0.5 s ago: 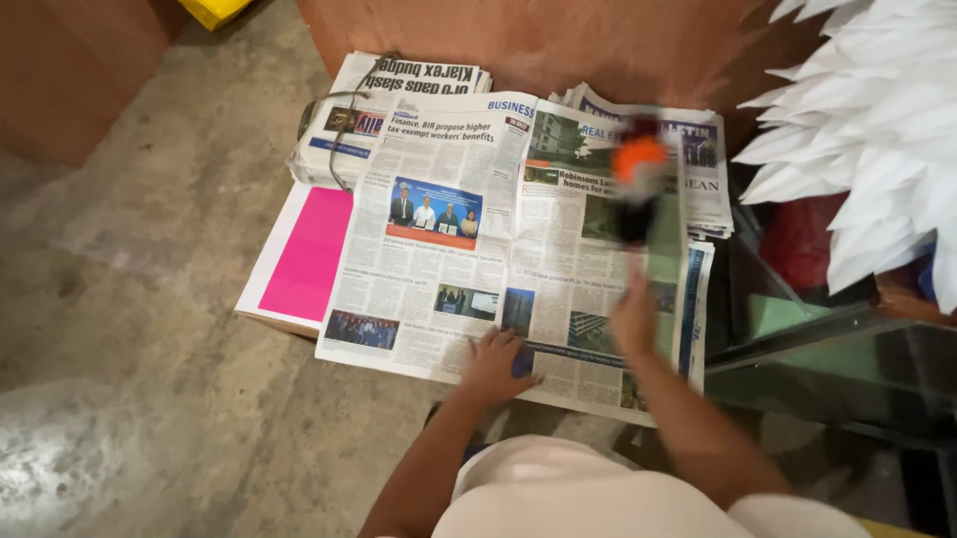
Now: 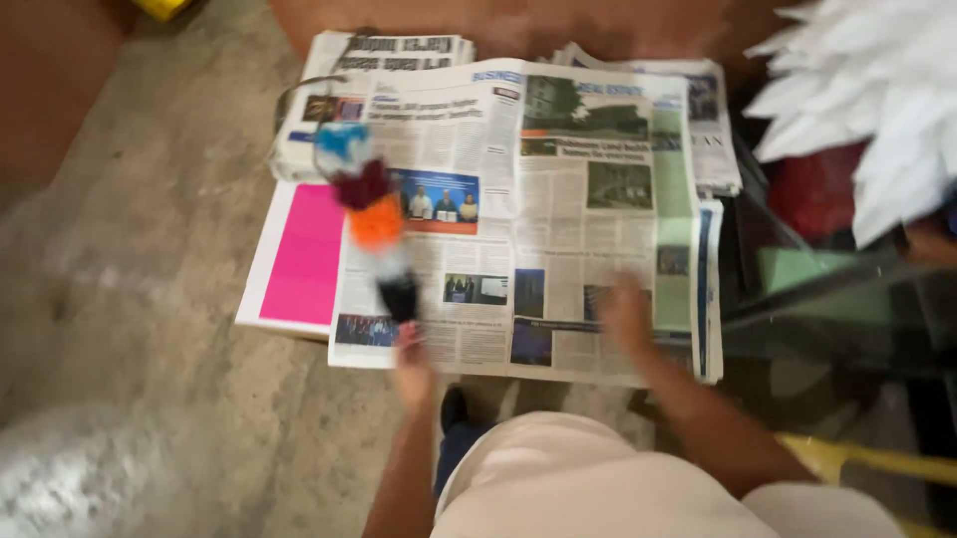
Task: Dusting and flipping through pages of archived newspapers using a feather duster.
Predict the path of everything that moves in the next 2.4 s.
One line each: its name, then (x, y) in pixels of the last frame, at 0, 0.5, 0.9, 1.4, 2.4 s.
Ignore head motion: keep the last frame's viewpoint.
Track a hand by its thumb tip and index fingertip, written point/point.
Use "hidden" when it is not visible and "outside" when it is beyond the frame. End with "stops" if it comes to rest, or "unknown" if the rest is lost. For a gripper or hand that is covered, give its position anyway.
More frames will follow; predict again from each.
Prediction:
multicolored feather duster: (375, 224) (297, 257) (300, 233) (286, 243) (286, 243)
broadsheet newspaper with business and real estate pages: (514, 224) (502, 237) (491, 238) (452, 223) (488, 225)
left hand: (425, 349)/(412, 331) (277, 373)/(281, 353) (305, 313)/(293, 295) (474, 206)/(464, 198) (354, 227)/(346, 231)
right hand: (601, 296)/(609, 278) (675, 266)/(687, 266) (668, 253)/(675, 257) (485, 230)/(509, 226) (706, 218)/(709, 227)

